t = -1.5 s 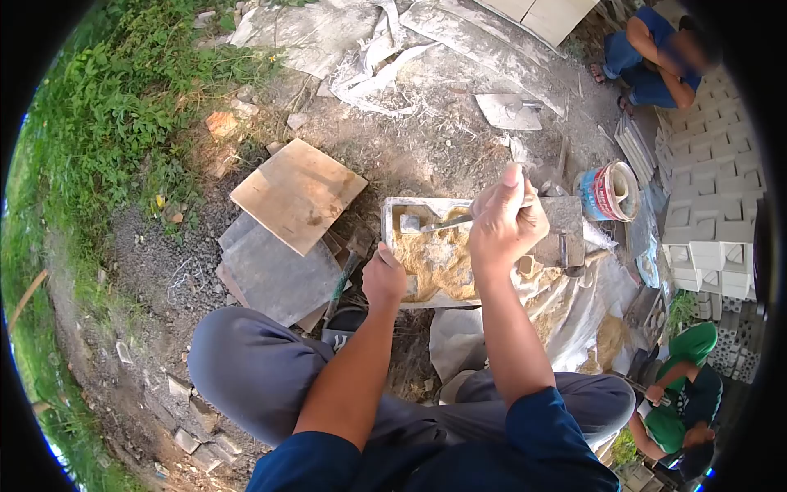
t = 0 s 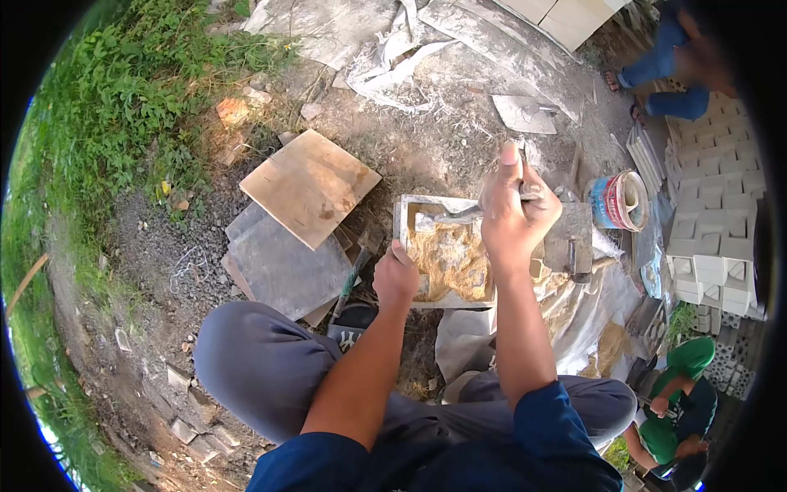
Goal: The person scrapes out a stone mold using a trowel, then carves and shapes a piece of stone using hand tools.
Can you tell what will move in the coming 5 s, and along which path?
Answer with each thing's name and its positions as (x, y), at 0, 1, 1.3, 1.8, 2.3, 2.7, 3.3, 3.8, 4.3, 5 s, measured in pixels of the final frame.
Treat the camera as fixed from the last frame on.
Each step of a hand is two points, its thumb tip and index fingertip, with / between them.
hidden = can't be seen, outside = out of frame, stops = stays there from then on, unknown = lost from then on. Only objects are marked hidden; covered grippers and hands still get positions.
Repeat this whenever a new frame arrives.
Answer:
long flat metal scraper: (470, 215) (473, 224) (475, 231) (542, 293) (510, 249) (487, 244) (486, 254) (487, 260) (474, 256) (509, 281)
green-handled hatchet: (357, 268) (357, 268) (357, 268) (357, 268) (357, 268) (357, 268) (357, 268) (357, 268) (354, 255) (363, 286)
left hand: (397, 243)/(401, 253) (398, 241)/(400, 253) (398, 243)/(401, 253) (402, 242)/(402, 252) (423, 261)/(400, 249) (447, 258)/(429, 224) (458, 253)/(450, 220) (458, 253)/(446, 219) (364, 283)/(356, 257) (368, 312)/(352, 302)
right hand: (496, 153)/(498, 197) (525, 175)/(513, 221) (511, 191)/(505, 233) (648, 325)/(626, 341) (568, 311)/(563, 300) (543, 293)/(529, 287) (535, 293)/(517, 291) (534, 312)/(525, 314) (479, 313)/(473, 326) (505, 348)/(487, 355)

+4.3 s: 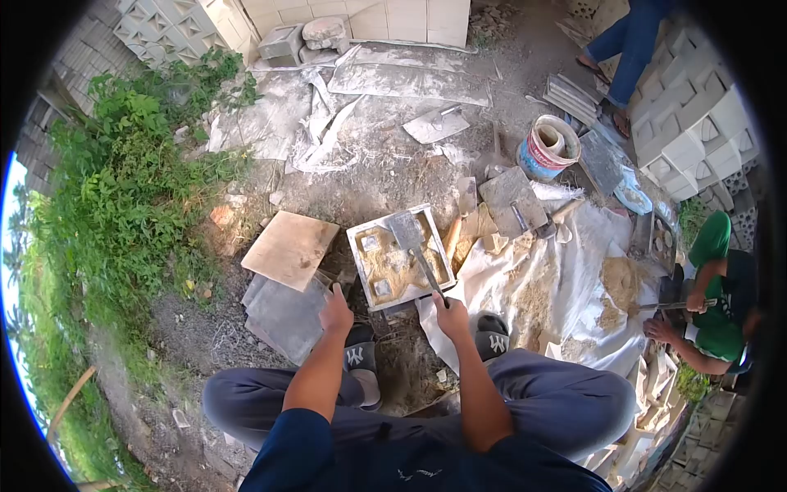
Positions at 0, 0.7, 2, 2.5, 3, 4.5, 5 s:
long flat metal scraper: (418, 253) (448, 264) (509, 315) (536, 344) (542, 333) stops
green-handled hatchet: (332, 288) (331, 300) (480, 292) (499, 327) (492, 309) (542, 370) (544, 372)
pale carved stone piece: (571, 351) (571, 351) (571, 351) (571, 351) (571, 351) (557, 355) (554, 353)
left hand: (344, 304)/(333, 288) (335, 314)/(328, 314) (480, 308)/(474, 304) (497, 339)/(487, 336) (488, 324)/(480, 321) (558, 354)/(560, 336) (556, 350)/(564, 340)
right hand: (433, 293)/(440, 308) (460, 310)/(456, 325) (508, 352)/(501, 367) (528, 371)/(515, 384) (533, 371)/(529, 372) (548, 370)/(542, 371) (551, 373)/(542, 374)

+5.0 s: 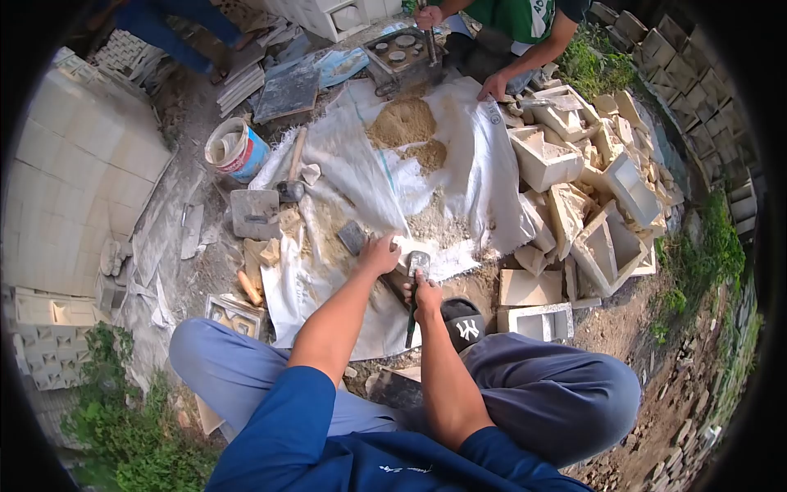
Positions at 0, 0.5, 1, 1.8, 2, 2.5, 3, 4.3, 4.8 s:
green-handled hatchet: (417, 273) (374, 295) (337, 291) (368, 299) (368, 291) (334, 279) (340, 268) (346, 283) (348, 281)
pale carved stone piece: (401, 252) (328, 291) (318, 282) (327, 291) (319, 287) (320, 285) (317, 284) (315, 297) (317, 297)
left hand: (400, 248)/(398, 231) (327, 296)/(309, 284) (327, 293)/(296, 283) (340, 303)/(308, 295) (334, 299)/(303, 295) (334, 303)/(304, 295) (332, 300)/(303, 294) (332, 309)/(306, 304) (333, 310)/(306, 305)
right hand: (418, 268)/(414, 278) (366, 295)/(369, 303) (330, 291)/(334, 301) (370, 309)/(381, 326) (369, 302)/(381, 322) (335, 292)/(348, 308) (340, 286)/(352, 304) (349, 294)/(364, 311) (352, 293)/(369, 307)

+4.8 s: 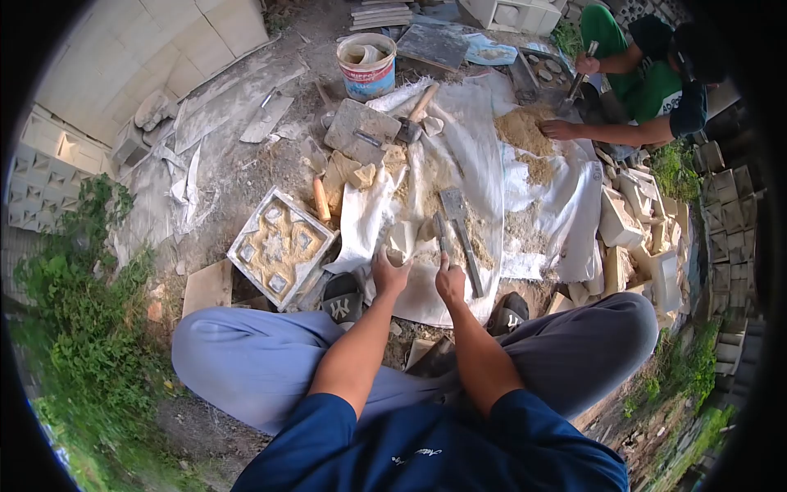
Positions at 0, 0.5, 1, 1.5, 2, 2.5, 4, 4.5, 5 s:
green-handled hatchet: (440, 240) (436, 241) (437, 240) (434, 242) (435, 243) (440, 239) (431, 255) (446, 248) (452, 248)
right hand: (443, 253)/(445, 274) (438, 253)/(442, 274) (442, 252)/(443, 273) (438, 253)/(442, 274) (437, 257)/(442, 278) (443, 250)/(445, 271) (435, 271)/(442, 296) (447, 263)/(446, 286) (451, 264)/(449, 286)

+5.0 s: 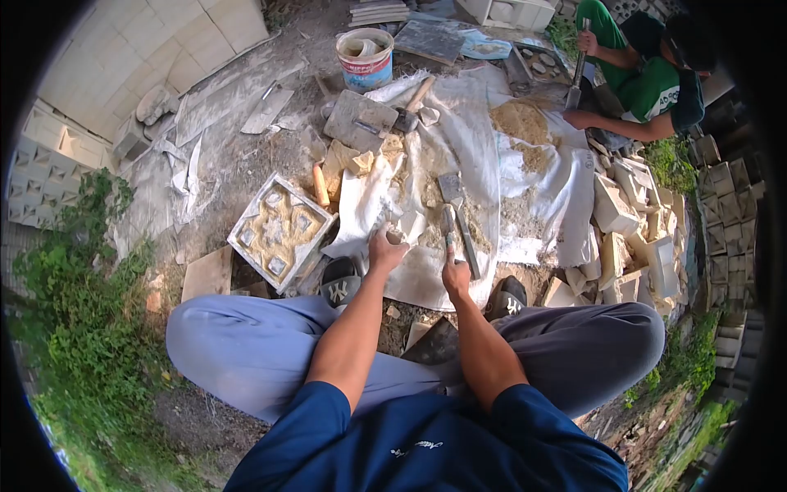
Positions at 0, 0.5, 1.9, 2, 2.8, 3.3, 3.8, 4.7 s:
left hand: (406, 243)/(386, 223) (410, 222)/(398, 219) (416, 228)/(404, 219) (416, 227)/(404, 217) (414, 229)/(402, 218) (413, 232)/(395, 220) (403, 235)/(392, 226) (405, 233)/(393, 227)

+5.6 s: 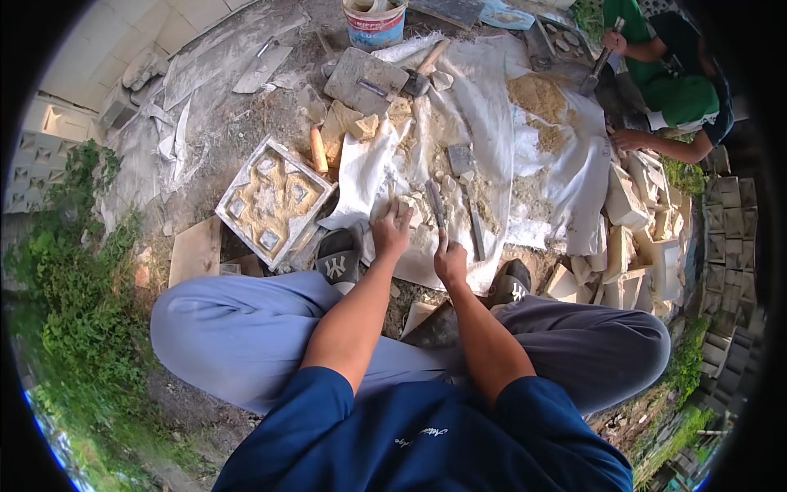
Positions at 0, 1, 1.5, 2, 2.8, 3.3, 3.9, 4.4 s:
green-handled hatchet: (438, 212) (438, 211) (449, 211) (445, 214) (448, 219) (456, 219) (449, 218) (442, 221)
left hand: (412, 210)/(394, 200) (406, 186)/(412, 180) stops

